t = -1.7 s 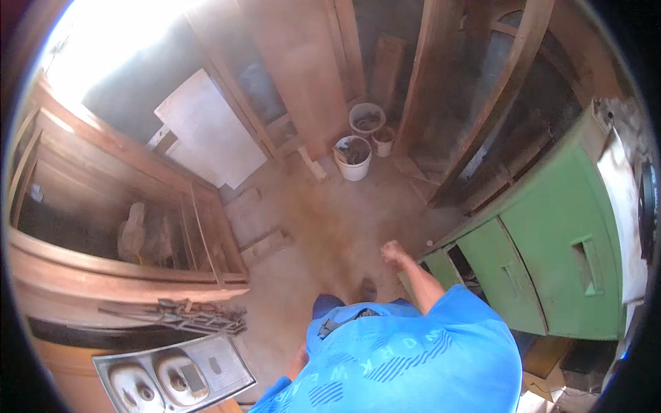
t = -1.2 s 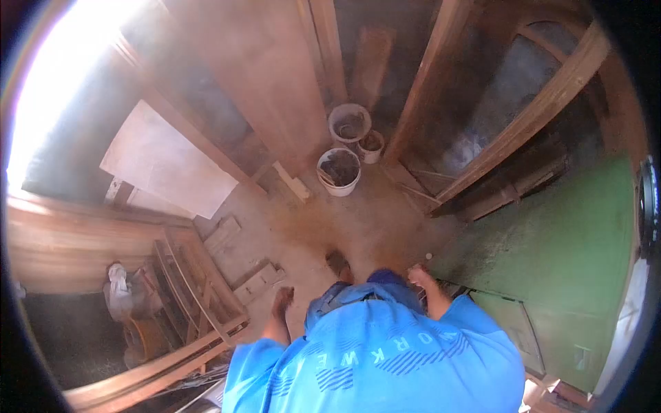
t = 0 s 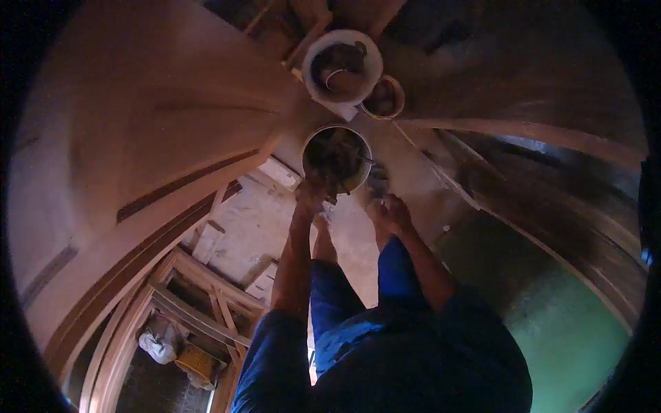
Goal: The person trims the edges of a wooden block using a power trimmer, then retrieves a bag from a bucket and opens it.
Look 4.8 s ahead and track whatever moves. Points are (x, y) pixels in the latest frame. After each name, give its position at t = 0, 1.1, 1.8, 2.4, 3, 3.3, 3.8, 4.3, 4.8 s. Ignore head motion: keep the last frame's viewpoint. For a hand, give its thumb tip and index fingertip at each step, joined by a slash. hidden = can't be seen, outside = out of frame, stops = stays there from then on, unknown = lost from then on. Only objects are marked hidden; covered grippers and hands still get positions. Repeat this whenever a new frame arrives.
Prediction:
left hand: (325, 178)/(322, 173) (319, 145)/(318, 140) (314, 156)/(310, 149) (316, 151)/(317, 144) (311, 151)/(312, 147) (313, 158)/(313, 153) (316, 163)/(314, 157) (316, 160)/(313, 153) (308, 158)/(310, 158)
right hand: (379, 202)/(384, 197) (362, 188)/(360, 174) (371, 170)/(373, 164) (365, 177)/(375, 168) (362, 190)/(364, 188) (365, 191)/(369, 185) (365, 193)/(366, 185) (363, 190)/(364, 189) (389, 219)/(392, 218)

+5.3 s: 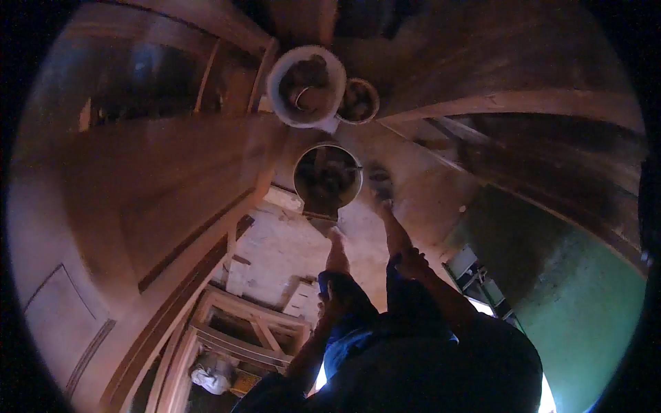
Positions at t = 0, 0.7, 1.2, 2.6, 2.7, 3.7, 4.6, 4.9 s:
hand plane with cross handle: (339, 169) (336, 169) (375, 177) (378, 151) (382, 144) stops
left hand: (351, 299)/(326, 283) (349, 291)/(325, 279) (342, 279)/(320, 266) (324, 178)/(317, 172) (324, 180)/(316, 174) (318, 185)/(307, 179) (325, 194)/(316, 185) (332, 191)/(325, 182)
right hand: (395, 265)/(403, 247) (331, 169)/(334, 155) (380, 184)/(388, 168) (362, 162)/(365, 158) (349, 169)/(352, 165) (304, 172)/(307, 164) (322, 176)/(325, 171) (318, 172)/(321, 168)

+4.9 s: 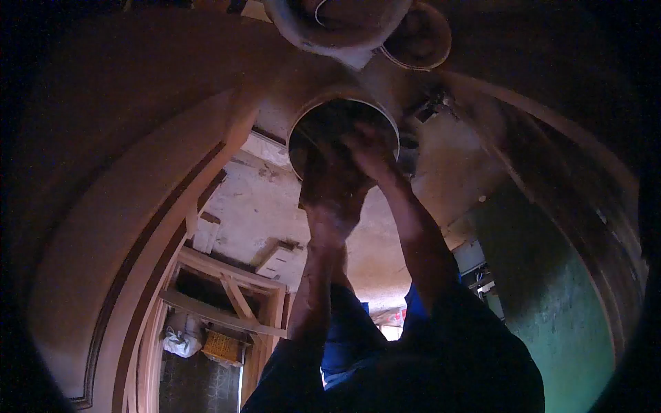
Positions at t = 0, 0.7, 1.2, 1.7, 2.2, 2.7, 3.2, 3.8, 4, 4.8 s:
black plastic bag: (336, 124) (335, 127) (440, 160) (389, 243) (359, 275) (342, 277) (333, 300) outside outside (406, 408)
hand plane with cross handle: (431, 106) (431, 106) (431, 106) (431, 106) (426, 121) (453, 192) (377, 166) hidden hidden hidden
left hand: (366, 186)/(358, 170) (360, 187)/(348, 167) (331, 146)/(317, 111) (384, 269)/(369, 230) (356, 301)/(348, 275) (347, 305)/(343, 279) (328, 324)/(334, 301) outside outside outside
right hand: (339, 139)/(343, 130) (353, 144)/(352, 124) (467, 194)/(474, 167) (437, 185)/(442, 171) (432, 131)/(435, 125) (451, 203)/(458, 192) (370, 199)/(366, 181) outside outside (400, 406)/(411, 394)

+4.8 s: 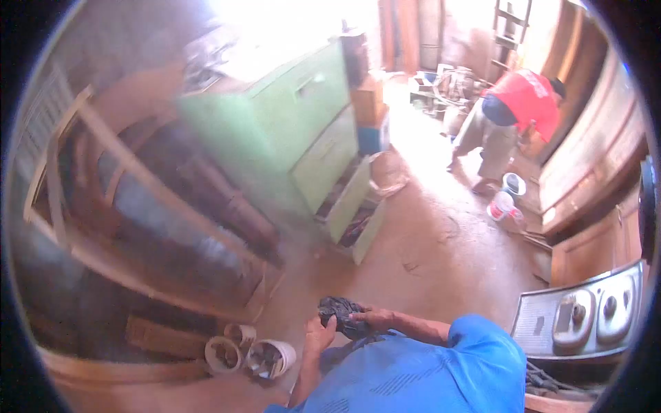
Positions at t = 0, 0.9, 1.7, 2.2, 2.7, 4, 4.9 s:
black plastic bag: (343, 315) (452, 203) (466, 116) (454, 81) (445, 62) (397, 42) (365, 34)
left hand: (334, 319)/(326, 314) (446, 193)/(447, 187) (458, 110)/(456, 109) (448, 78)/(445, 77) (442, 61)/(437, 61) (394, 39)/(393, 41) (364, 34)/(363, 34)
right hand: (352, 318)/(344, 309) (457, 201)/(451, 199) (466, 105)/(464, 104) (453, 72)/(451, 68) (444, 55)/(442, 54) (397, 39)/(397, 41) (365, 32)/(365, 34)

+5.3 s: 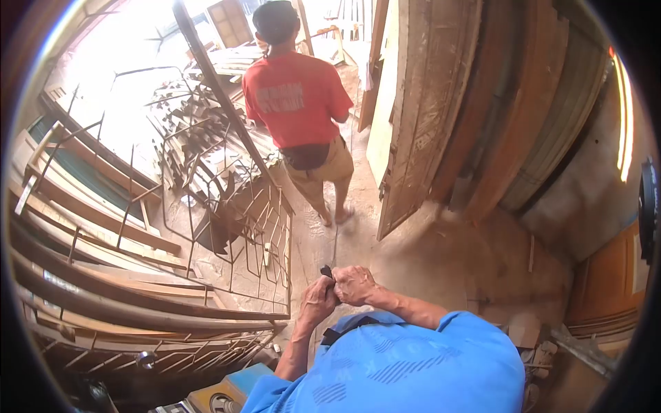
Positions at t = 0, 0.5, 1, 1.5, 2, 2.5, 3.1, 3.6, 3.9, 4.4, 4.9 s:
black plastic bag: (330, 283) (311, 229) (292, 162) (297, 112) (307, 88) (312, 82) (332, 52) (341, 38) (344, 38) (367, 30) (385, 26)
left hand: (331, 288)/(331, 285) (305, 218)/(304, 215) (289, 154)/(288, 154) (299, 111)/(298, 111) (306, 87)/(305, 88) (311, 76)/(310, 77) (330, 50)/(332, 50) (340, 38)/(341, 38) (345, 36)/(346, 36) (366, 29)/(367, 28) (384, 24)/(385, 24)
right hand: (338, 286)/(340, 279) (308, 215)/(312, 213) (292, 157)/(296, 157) (300, 114)/(304, 114) (309, 88)/(311, 90) (313, 81)/(316, 83) (333, 50)/(335, 52) (343, 38)/(344, 40) (347, 38)/(349, 39) (368, 30)/(368, 32) (386, 27)/(387, 28)

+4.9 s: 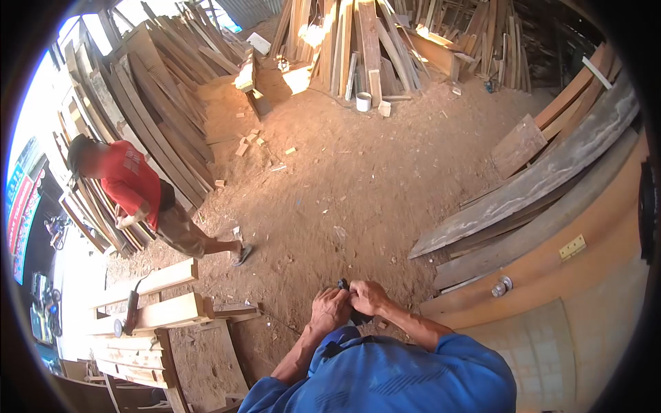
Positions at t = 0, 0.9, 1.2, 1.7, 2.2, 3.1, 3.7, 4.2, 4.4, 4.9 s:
black plastic bag: (353, 306) (333, 160) (328, 119) (321, 94) (312, 69) (298, 50) (281, 47) (275, 41) (272, 42) (260, 41)
left hand: (346, 301)/(347, 298) (322, 152)/(324, 148) (321, 115)/(322, 115) (314, 90)/(315, 89) (310, 70)/(309, 69) (294, 50)/(293, 49) (279, 48)/(277, 47) (272, 41)/(272, 41) (267, 42)/(268, 43) (254, 42)/(255, 42)
right hand: (351, 295)/(353, 293) (331, 152)/(332, 155) (327, 116)/(327, 117) (320, 91)/(321, 93) (311, 64)/(311, 65) (297, 48)/(295, 49) (281, 45)/(281, 45) (275, 40)/(274, 40) (269, 40)/(269, 41) (263, 39)/(263, 40)

